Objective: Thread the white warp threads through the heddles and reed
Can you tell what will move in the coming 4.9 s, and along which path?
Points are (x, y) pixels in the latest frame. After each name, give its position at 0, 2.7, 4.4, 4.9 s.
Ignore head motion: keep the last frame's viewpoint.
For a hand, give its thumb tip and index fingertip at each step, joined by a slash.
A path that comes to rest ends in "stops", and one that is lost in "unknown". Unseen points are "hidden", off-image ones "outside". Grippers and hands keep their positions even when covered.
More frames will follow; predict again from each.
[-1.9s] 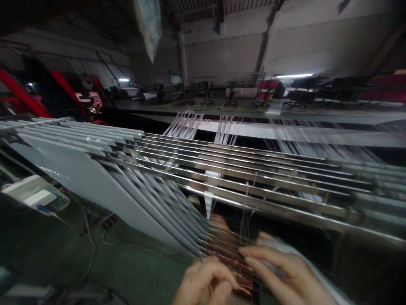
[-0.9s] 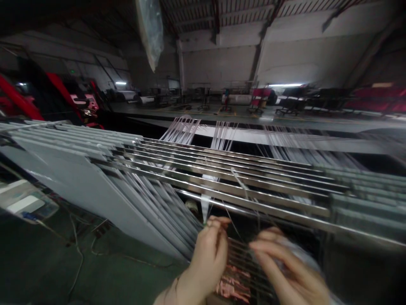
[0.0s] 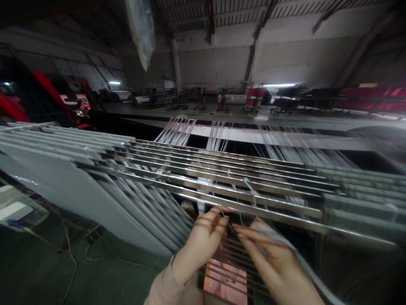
bundle of white warp threads: (284, 242) (292, 249) (286, 222) (286, 232)
left hand: (220, 218)/(223, 216) (205, 250)/(213, 247) (224, 213)/(221, 207) (224, 204)/(226, 213)
right hand: (241, 240)/(233, 233) (269, 241)/(262, 237) (263, 219)/(257, 217) (249, 216)/(246, 214)

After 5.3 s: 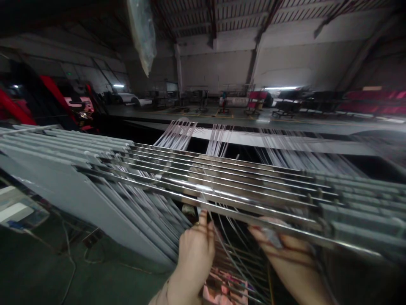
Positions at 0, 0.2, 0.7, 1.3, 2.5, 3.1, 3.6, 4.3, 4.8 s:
bundle of white warp threads: (286, 240) (284, 239) (288, 250) (299, 258) (295, 255) (274, 239) (298, 277) (291, 250) (298, 250)
left hand: (210, 226)/(216, 227) (224, 224)/(227, 227) (225, 220)/(227, 221) (212, 224)/(215, 217) (226, 227)/(224, 217) (227, 256)/(240, 261) (245, 301)/(230, 252) (225, 254)/(224, 232) (231, 209)/(226, 208)

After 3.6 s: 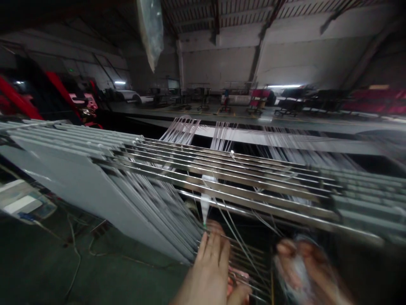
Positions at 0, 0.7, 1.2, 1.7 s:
bundle of white warp threads: (299, 267) (293, 243) (300, 243) (287, 236)
left hand: (247, 290)/(233, 245) (228, 246)/(226, 226) (234, 204)/(228, 203) (226, 232)/(241, 232)
right hand: (297, 251)/(292, 251) (256, 234)/(247, 224) (260, 233)/(248, 223) (239, 216)/(239, 220)

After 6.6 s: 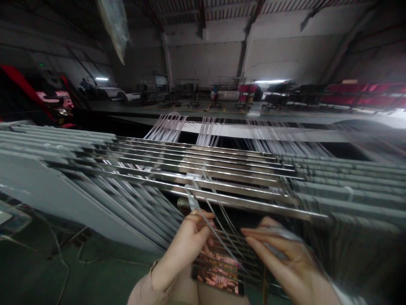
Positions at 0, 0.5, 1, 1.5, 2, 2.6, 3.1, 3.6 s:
bundle of white warp threads: (285, 236) (289, 235) (286, 240) (275, 242) (273, 243) (272, 245) (272, 242) (277, 254)
left hand: (216, 223)/(217, 221) (213, 228)/(214, 216) (225, 200)/(229, 198) (213, 237)/(223, 245) (219, 237)/(224, 244) (216, 236)/(221, 249) (222, 262)/(232, 273) (208, 216)/(208, 218)
right hand: (254, 249)/(246, 235) (251, 244)/(245, 234) (250, 250)/(239, 238) (242, 244)/(238, 242) (236, 260)/(226, 252) (225, 255)/(215, 253) (234, 252)/(228, 254) (245, 269)/(230, 241)

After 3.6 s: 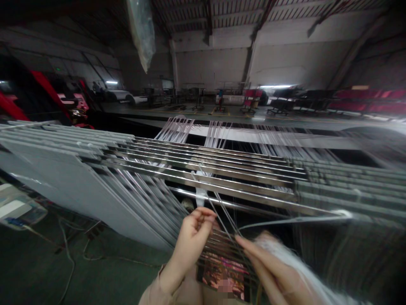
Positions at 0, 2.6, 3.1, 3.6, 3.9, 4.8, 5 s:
bundle of white warp threads: (285, 257) hidden (268, 227) (286, 239) (297, 246) (280, 251) (280, 248)
left hand: (217, 216)/(216, 218) (223, 231)/(229, 225) (229, 247)/(240, 251) (216, 218)/(222, 204) (215, 213)/(220, 209) (215, 262)/(222, 277) (221, 272)/(232, 280)

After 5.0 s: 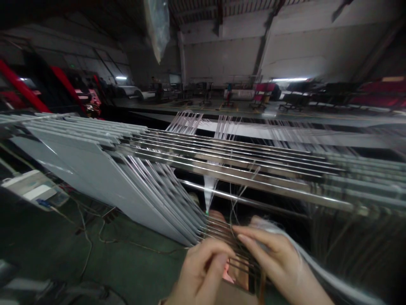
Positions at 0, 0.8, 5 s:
bundle of white warp threads: (293, 243) (308, 275) hidden
left hand: (231, 260)/(241, 268) (215, 243)/(208, 230) (231, 217)/(241, 220)
right hand: (239, 235)/(228, 232) (267, 246)/(259, 244) unknown

